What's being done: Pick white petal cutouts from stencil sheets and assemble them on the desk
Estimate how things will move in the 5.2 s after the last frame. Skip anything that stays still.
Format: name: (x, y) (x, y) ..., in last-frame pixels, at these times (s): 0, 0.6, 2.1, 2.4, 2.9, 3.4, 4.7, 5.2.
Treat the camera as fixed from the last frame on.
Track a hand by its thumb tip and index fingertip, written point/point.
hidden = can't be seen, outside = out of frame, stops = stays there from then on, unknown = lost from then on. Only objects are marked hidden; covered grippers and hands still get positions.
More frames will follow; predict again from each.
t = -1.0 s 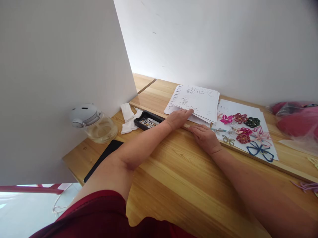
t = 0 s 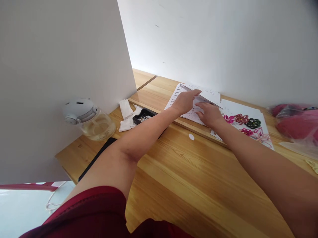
stack of white stencil sheets: (200, 96) (201, 95) hidden (202, 98) (196, 102) stops

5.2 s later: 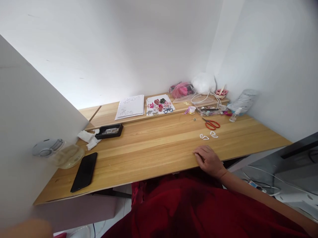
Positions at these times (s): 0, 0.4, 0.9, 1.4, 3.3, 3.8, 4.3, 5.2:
white two-loop wing cutout: (204, 137) (203, 137) (157, 131) stops
white two-loop wing cutout: (214, 134) (214, 134) (195, 136) (180, 137) (167, 127) stops
thin gold wire strand: hidden hidden hidden hidden (158, 122) (176, 119) stops
right hand: (196, 154)/(192, 154) (200, 144)/(202, 137) (195, 135)/(193, 131) (181, 144)/(181, 138) (170, 122)/(168, 123) (168, 123)/(168, 124) (169, 123)/(168, 124) (181, 98)/(183, 100)

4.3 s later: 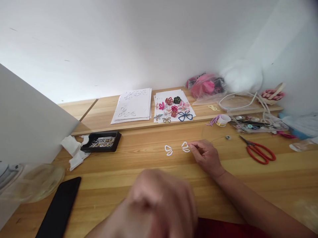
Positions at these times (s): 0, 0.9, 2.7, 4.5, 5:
right hand: (191, 145)/(189, 147) (213, 104)/(215, 107) (204, 138)/(198, 136) (201, 141)/(198, 139) (202, 140)/(198, 139)

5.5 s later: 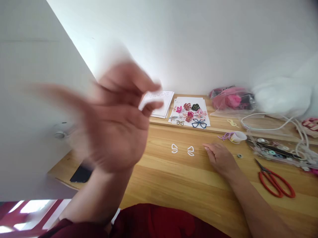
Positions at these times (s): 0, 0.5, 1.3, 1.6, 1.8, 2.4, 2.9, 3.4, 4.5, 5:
white spool of gold wire: (238, 137) (238, 137) (225, 136) (225, 139) (226, 139) (221, 138) (226, 142) (222, 141) stops
thin gold wire strand: hidden hidden (197, 139) (186, 139) (184, 137) (187, 151) (183, 150) (188, 160) (192, 153) (179, 141)
purple cord ornament: (227, 136) (227, 136) (224, 136) (223, 136) (222, 136) (223, 134) (217, 144) (214, 143) stops
right hand: (207, 148)/(203, 145) (204, 151)/(199, 150) (206, 152)/(201, 146) (222, 144)/(222, 134) (226, 143)/(225, 135) (222, 141)/(226, 136) (234, 141)/(231, 143) (196, 163)/(188, 152) (206, 148)/(206, 150) (176, 160)/(174, 149)

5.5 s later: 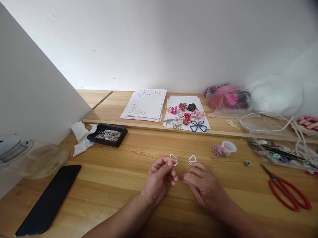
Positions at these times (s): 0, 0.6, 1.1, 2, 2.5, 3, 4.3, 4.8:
white two-loop wing cutout: (174, 159) (174, 159) (174, 159) (174, 159) (174, 159) (174, 159) (174, 161) (185, 172)
thin gold wire strand: (178, 171) (178, 162) (182, 172) (175, 161) (174, 158) (171, 156) (169, 152) (181, 164)
left hand: (172, 162)/(174, 164) (175, 164)/(174, 167) (182, 171)/(180, 177) (173, 160)/(172, 162) (170, 156)/(171, 157) (169, 156)/(170, 158) (167, 152)/(168, 154) (181, 166)/(181, 163)
right hand: (188, 181)/(183, 186) (189, 179)/(189, 185) (189, 174)/(184, 165) (186, 172)/(183, 170) (186, 176)/(182, 174) (185, 174)/(181, 172) (174, 156)/(176, 158) (186, 164)/(185, 162)

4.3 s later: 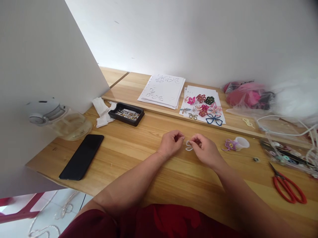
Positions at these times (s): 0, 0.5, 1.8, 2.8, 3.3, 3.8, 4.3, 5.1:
white two-loop wing cutout: (189, 146) (201, 155) (200, 154) (200, 153) (201, 155) (201, 155) (206, 157) (226, 158)
thin gold wire strand: (185, 138) (198, 148) (198, 149) (198, 148) (199, 150) (198, 151) (204, 153) (221, 153)
left hand: (184, 138)/(184, 139) (198, 150)/(197, 148) (199, 150)/(194, 150) (199, 149)/(194, 150) (199, 150)/(196, 152) (200, 152)/(195, 152) (203, 153)/(200, 153) (231, 155)/(220, 150)
right hand: (190, 141)/(191, 143) (203, 149)/(202, 147) (206, 148)/(201, 147) (207, 148)/(200, 151) (203, 149)/(202, 153) (202, 150)/(202, 154) (206, 154)/(203, 153) (229, 149)/(228, 154)

